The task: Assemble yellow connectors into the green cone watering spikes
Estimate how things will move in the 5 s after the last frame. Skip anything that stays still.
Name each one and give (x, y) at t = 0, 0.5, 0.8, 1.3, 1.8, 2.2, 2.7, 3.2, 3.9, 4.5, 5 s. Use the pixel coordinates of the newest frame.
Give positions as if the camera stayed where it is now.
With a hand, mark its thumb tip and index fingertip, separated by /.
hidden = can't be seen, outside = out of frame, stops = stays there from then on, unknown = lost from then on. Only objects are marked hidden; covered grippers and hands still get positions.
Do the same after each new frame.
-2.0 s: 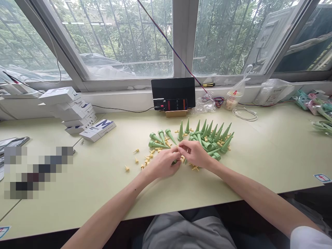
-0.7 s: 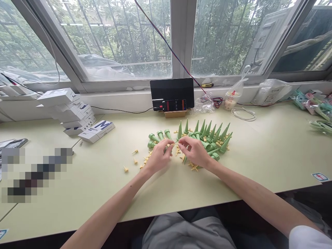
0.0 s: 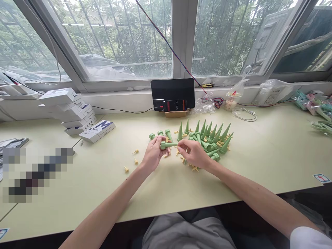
left hand: (164, 135)/(165, 140) (160, 135)/(162, 140) (164, 134)/(164, 140) (165, 136)/(163, 140) (167, 138)/(165, 141) (170, 139)/(166, 143) (170, 139)/(166, 143) (171, 139)/(167, 143) (173, 140)/(169, 144) stops

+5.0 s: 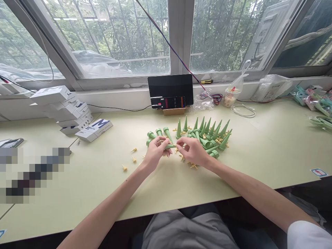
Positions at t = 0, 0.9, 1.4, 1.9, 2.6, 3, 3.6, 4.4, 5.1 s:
green cone watering spike: (169, 147) (169, 148) (170, 148) (169, 147) (165, 141) (163, 141) (173, 141) (159, 143) (164, 147)
small yellow connector: (176, 145) (177, 146) (177, 146) (178, 144) (180, 135) (181, 138) hidden hidden (172, 144)
left hand: (172, 139)/(168, 142) (173, 140)/(169, 143) (174, 140)/(170, 143) (173, 139)/(168, 143) (161, 134)/(162, 139) (162, 133)/(162, 140) (172, 140)/(170, 140) (160, 145)/(161, 144) (165, 146)/(168, 147)
right hand: (177, 147)/(178, 149) (177, 147)/(178, 150) (178, 146)/(178, 149) (180, 142)/(180, 145) (183, 137)/(181, 137) (181, 139)/(180, 139) (182, 140)/(179, 140) (181, 139)/(180, 140) (175, 145)/(174, 146)

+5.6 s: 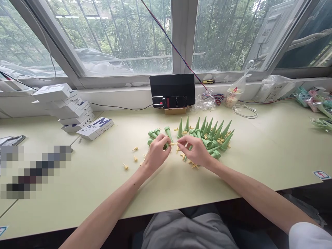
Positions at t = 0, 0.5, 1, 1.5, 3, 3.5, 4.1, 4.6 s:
green cone watering spike: (165, 146) (169, 146) (170, 142) (171, 149) stops
left hand: (168, 146)/(170, 146) (172, 146)/(175, 144) (175, 145)/(174, 138) (178, 141)/(175, 137) (178, 143)/(177, 140) stops
right hand: (179, 145)/(177, 145) (177, 145)/(176, 145) (179, 143)/(178, 142) (179, 144)/(177, 144) (179, 144)/(176, 145) (177, 144)/(180, 150) (178, 144)/(177, 147) (178, 144)/(182, 152)

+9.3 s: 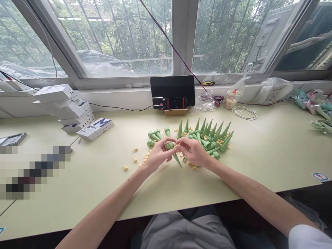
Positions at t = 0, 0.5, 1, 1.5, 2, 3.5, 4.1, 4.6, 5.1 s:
right hand: (178, 147)/(175, 147) (178, 146)/(176, 149) (178, 146)/(177, 149) (178, 146)/(179, 151) (178, 146)/(179, 152) (179, 147)/(180, 151) (178, 147)/(181, 153) (178, 147)/(183, 153) (178, 147)/(184, 154)

